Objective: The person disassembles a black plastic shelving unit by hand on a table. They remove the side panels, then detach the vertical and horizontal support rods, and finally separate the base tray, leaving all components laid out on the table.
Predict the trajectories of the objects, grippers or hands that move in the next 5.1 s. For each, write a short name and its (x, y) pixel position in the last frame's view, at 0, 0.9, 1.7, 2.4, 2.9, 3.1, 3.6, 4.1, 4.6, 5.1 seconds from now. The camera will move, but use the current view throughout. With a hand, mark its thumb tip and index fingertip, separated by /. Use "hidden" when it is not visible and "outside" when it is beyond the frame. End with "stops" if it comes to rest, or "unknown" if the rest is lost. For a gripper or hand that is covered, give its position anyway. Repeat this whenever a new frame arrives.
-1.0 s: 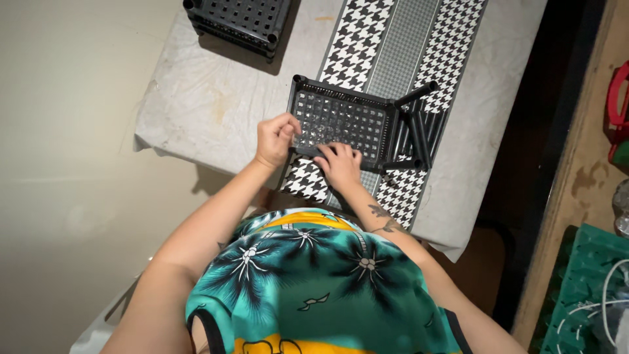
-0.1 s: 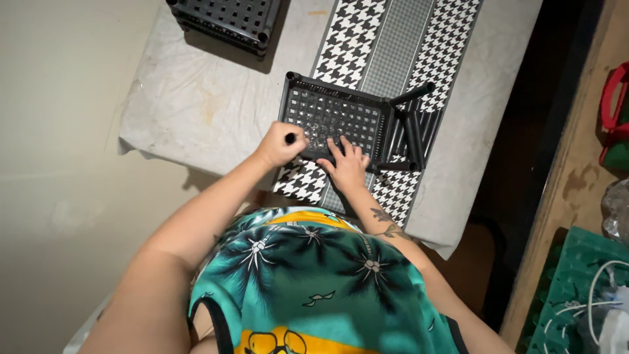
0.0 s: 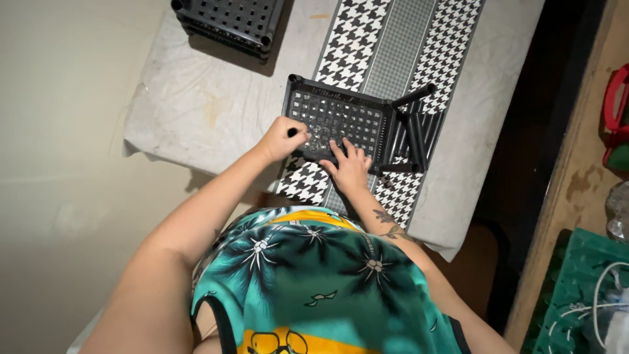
black perforated plastic tray with legs: (338, 122) (325, 129) (319, 109) (320, 112) (322, 113) (320, 109) (320, 120) (333, 90) (337, 95) (340, 93)
black plastic tube rod: (292, 136) (304, 180) (352, 170) (353, 173) (357, 177) (355, 171) (345, 181) (390, 135) (395, 140) (395, 140)
black plastic tube rod: hidden (388, 113) (388, 113) (388, 113) (388, 113) (388, 113) (370, 117) (392, 181) (344, 153) (338, 148)
left hand: (310, 137)/(301, 143) (279, 174)/(287, 154) (313, 171)/(341, 169) (312, 174)/(341, 171) (322, 178)/(343, 166) (315, 177)/(331, 154) (269, 166)/(285, 152) (304, 156)/(312, 135) (304, 153)/(316, 136) (298, 145)/(317, 135)
right hand: (320, 163)/(331, 143) (343, 166)/(336, 156) (374, 156)/(356, 172) (355, 161)/(349, 178) (358, 162)/(358, 176) (363, 159)/(362, 161) (367, 135)/(379, 120) (370, 169)/(377, 165) (324, 156)/(331, 149) (322, 154)/(326, 146)

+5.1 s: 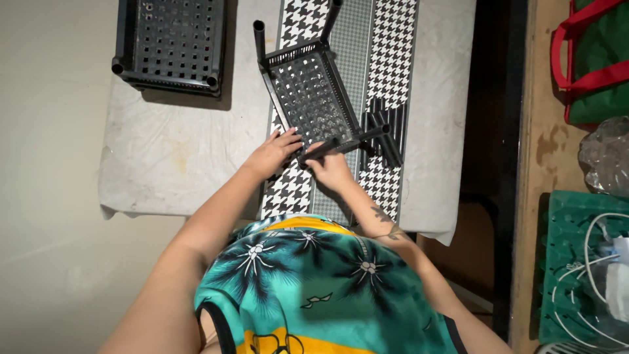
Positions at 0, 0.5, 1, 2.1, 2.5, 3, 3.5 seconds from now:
black plastic tube rod: (374, 133) (374, 134) (366, 135) (363, 138) (363, 144) (340, 150) (345, 152)
black plastic tube rod: (319, 150) (315, 150) (305, 154) (290, 153) (294, 153) (273, 144) (272, 144)
left hand: (284, 157)/(300, 143) (279, 157)/(299, 143) (274, 167)/(297, 142) (309, 144)/(302, 153) (312, 152)/(303, 153) (288, 133)/(276, 137) (287, 143)/(279, 135)
right hand: (308, 160)/(310, 152) (306, 163)/(311, 153) (298, 164)/(305, 160) (314, 159)/(310, 152) (321, 163)/(323, 157) (331, 150)/(331, 149) (336, 152)/(336, 151)

